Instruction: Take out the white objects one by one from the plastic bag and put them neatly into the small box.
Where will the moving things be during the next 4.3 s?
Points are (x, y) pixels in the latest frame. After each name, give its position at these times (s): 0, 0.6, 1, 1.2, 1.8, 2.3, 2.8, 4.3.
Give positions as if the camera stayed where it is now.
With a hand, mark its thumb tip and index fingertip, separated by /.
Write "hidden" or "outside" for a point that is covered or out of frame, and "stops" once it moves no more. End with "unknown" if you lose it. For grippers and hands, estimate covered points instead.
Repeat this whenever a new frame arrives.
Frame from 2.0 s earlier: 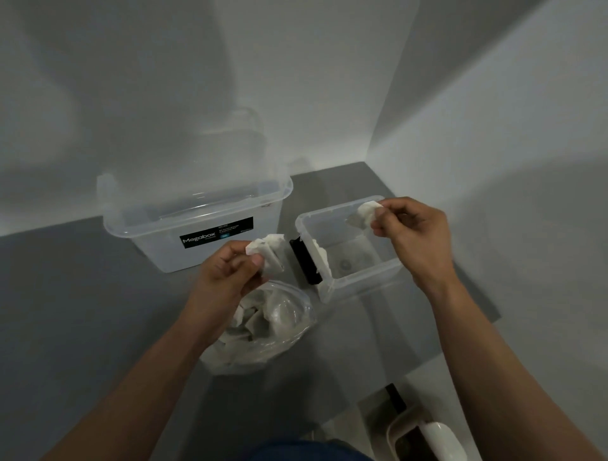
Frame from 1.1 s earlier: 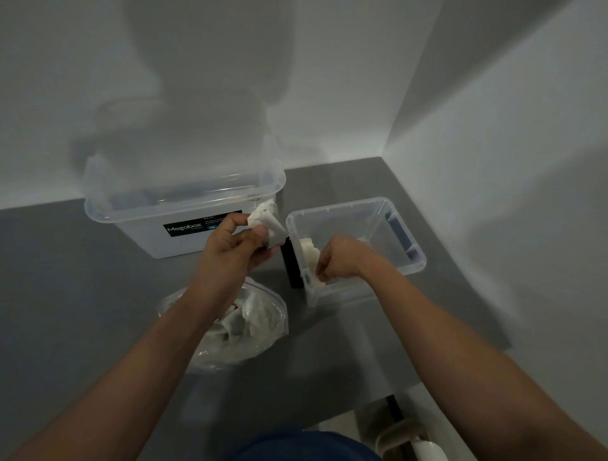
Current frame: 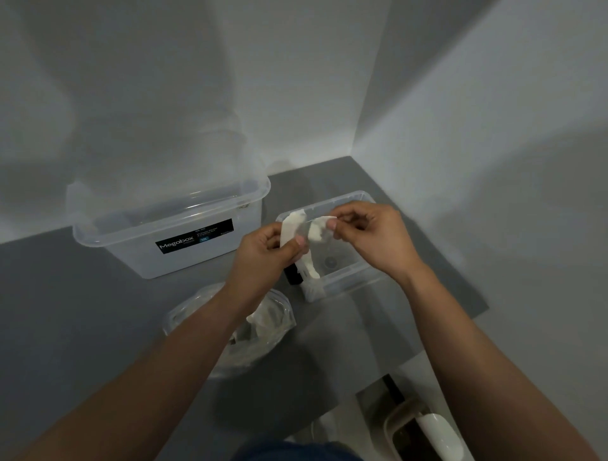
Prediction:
white tea bag: (319, 229) (315, 239) (313, 239) (312, 240) hidden hidden hidden hidden
white tea bag: (292, 228) (269, 224) (274, 224) (274, 225) (314, 230) (319, 227) (323, 224) (312, 239)
left hand: (303, 239)/(302, 231) (277, 238)/(272, 226) (286, 238)/(281, 231) (288, 239)/(283, 232) (324, 239)/(315, 234) (328, 241)/(320, 230) (326, 236)/(317, 223) (251, 244)/(247, 232)
right hand: (332, 222)/(330, 218) (324, 234)/(321, 233) (319, 235)/(322, 233) (320, 234)/(322, 231) (329, 221)/(320, 209) (332, 219)/(327, 209) (334, 212)/(328, 210) (313, 218)/(315, 217)

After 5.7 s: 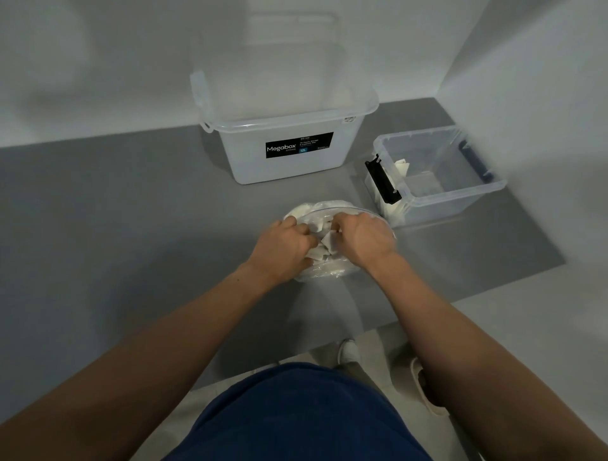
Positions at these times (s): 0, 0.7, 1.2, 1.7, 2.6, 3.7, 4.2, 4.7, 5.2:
white tea bag: hidden (329, 239) (330, 240) (350, 207) (459, 140) (395, 177) (410, 172) (432, 165) hidden
white tea bag: hidden hidden (299, 225) (319, 189) (400, 148) (420, 151) (438, 154) (429, 149) (407, 175)
left hand: (312, 259)/(315, 244) (307, 246)/(312, 239) (289, 226)/(296, 223) (316, 201)/(315, 196) (408, 167)/(409, 146) (424, 164)/(420, 156) (432, 167)/(427, 161) (431, 195)/(401, 155) (428, 193)/(399, 157)
right hand: (339, 229)/(338, 226) (341, 232)/(329, 232) (344, 235)/(326, 221) (355, 196)/(352, 187) (483, 126)/(478, 122) (406, 169)/(403, 170) (445, 141)/(436, 137) (434, 136)/(427, 140) (409, 172)/(405, 175)

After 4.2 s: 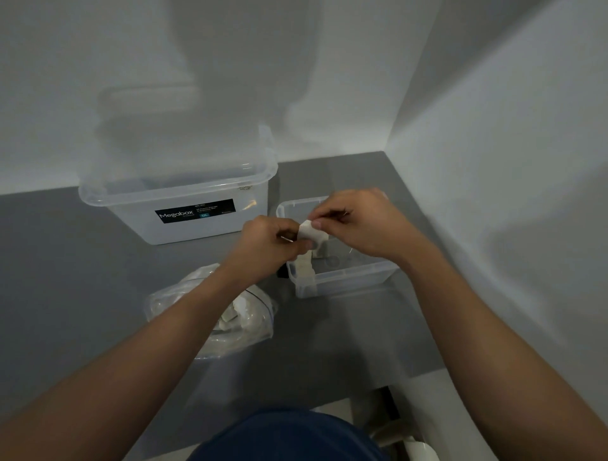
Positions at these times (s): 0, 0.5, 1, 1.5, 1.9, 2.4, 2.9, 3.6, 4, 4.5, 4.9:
white tea bag: (312, 234) (327, 220) (320, 241) (320, 246) (320, 246) (320, 246) (320, 246) (320, 246) (320, 246) (320, 246) hidden
white tea bag: hidden hidden hidden hidden hidden hidden hidden hidden hidden (195, 300) (260, 248)
white tea bag: hidden hidden hidden hidden hidden hidden hidden (171, 287) (167, 284) (170, 273) (214, 247)
left hand: (311, 246)/(310, 238) (309, 277)/(291, 228) (308, 275)/(291, 229) (288, 252)/(280, 227) (192, 324)/(186, 322) (182, 323)/(180, 288) (190, 310)/(186, 309) (160, 287)/(163, 287) (158, 283)/(158, 285) (157, 264)/(162, 269) (200, 237)/(206, 238)
right hand: (314, 222)/(308, 216) (333, 207)/(328, 209) (323, 238)/(321, 240) (315, 220)/(317, 215) (201, 331)/(191, 320) (225, 318)/(226, 290) (210, 316)/(216, 311) (209, 307)/(203, 307) (199, 308)/(202, 304) (206, 299)/(209, 302) (283, 239)/(283, 237)

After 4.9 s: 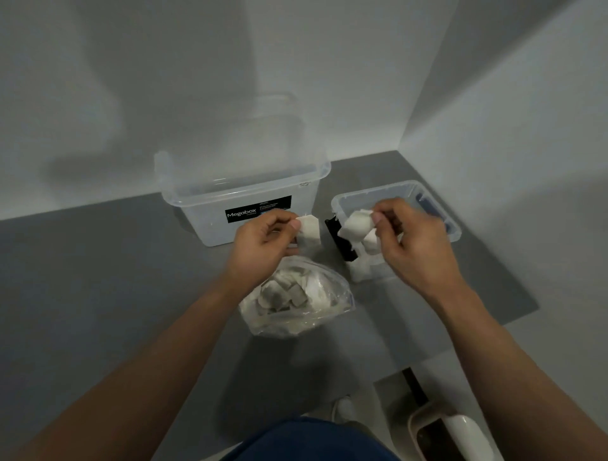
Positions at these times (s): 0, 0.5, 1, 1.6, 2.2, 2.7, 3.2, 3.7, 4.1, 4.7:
white tea bag: (355, 226) (378, 228) (370, 235) (389, 236) hidden hidden hidden hidden hidden hidden
white tea bag: (308, 231) (350, 207) (355, 216) (374, 217) (373, 240) stops
clear plastic bag: (295, 297) (295, 297) (295, 297) (295, 297) (295, 297) (295, 297) (295, 297) (279, 296) (276, 296) (270, 291)
left hand: (295, 223)/(300, 223) (339, 203)/(342, 203) (344, 209)/(346, 211) (368, 211)/(368, 209) (385, 254)/(347, 209) (379, 242)/(347, 208) (265, 288)/(268, 284) (249, 312)/(246, 287) (252, 302)/(244, 300) (258, 290)/(249, 288)
right hand: (379, 215)/(376, 214) (392, 215)/(388, 221) (375, 229)/(382, 236) (379, 211)/(374, 214) (380, 238)/(377, 239) (384, 228)/(388, 231) (306, 289)/(288, 292) (292, 303)/(293, 301) (263, 292)/(260, 279) (288, 285)/(281, 276)

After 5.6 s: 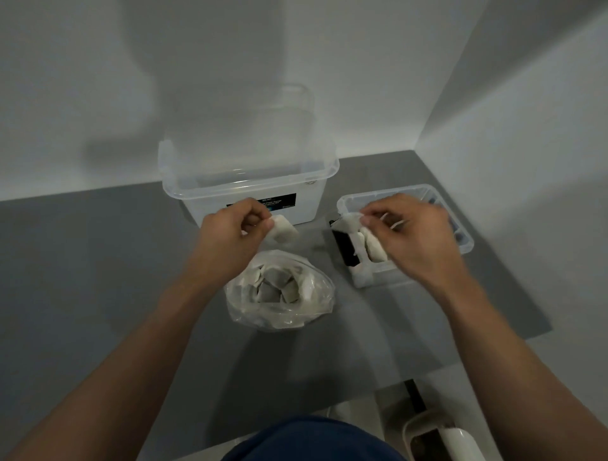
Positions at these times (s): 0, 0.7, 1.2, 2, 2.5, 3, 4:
white tea bag: (347, 223) (384, 247) (384, 246) hidden hidden hidden hidden
white tea bag: (282, 229) (356, 204) (371, 219) (390, 238) (380, 254) (392, 255) hidden
left hand: (272, 220)/(270, 220) (349, 191)/(355, 188) (366, 210)/(368, 205) (380, 265)/(365, 246) (380, 261)/(366, 239) (321, 241)/(312, 230) (253, 298)/(251, 284)
right hand: (364, 218)/(361, 213) (387, 248)/(388, 249) (395, 226)/(389, 222) (396, 232)/(394, 231) (387, 255)/(384, 253) (392, 225)/(390, 223) (270, 284)/(285, 277)

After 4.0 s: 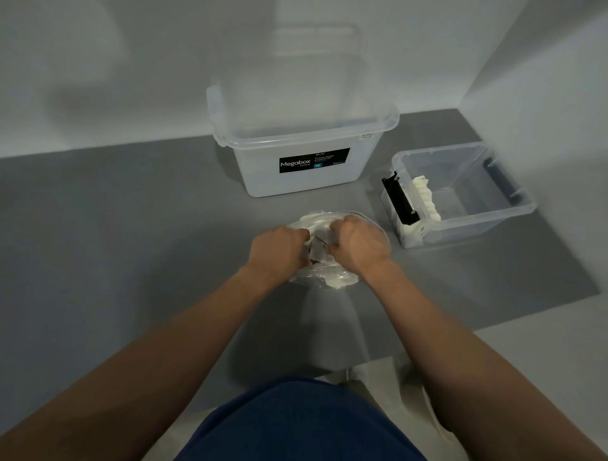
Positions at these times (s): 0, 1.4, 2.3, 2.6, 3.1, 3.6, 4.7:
white tea bag: hidden (347, 231) (355, 234) (337, 248) (361, 229) (494, 155) (455, 214)
white tea bag: hidden hidden hidden (311, 218) (354, 196) (402, 165) (442, 167)
left hand: (307, 255)/(303, 241) (318, 252)/(322, 248) (319, 248)/(316, 250) (305, 221)/(308, 221) (346, 193)/(352, 184) (397, 160)/(403, 157) (441, 175)/(442, 168)
right hand: (324, 241)/(336, 235) (360, 224)/(356, 222) (366, 225)/(363, 227) (347, 234)/(342, 234) (368, 217)/(362, 214) (493, 151)/(486, 151) (459, 167)/(449, 160)

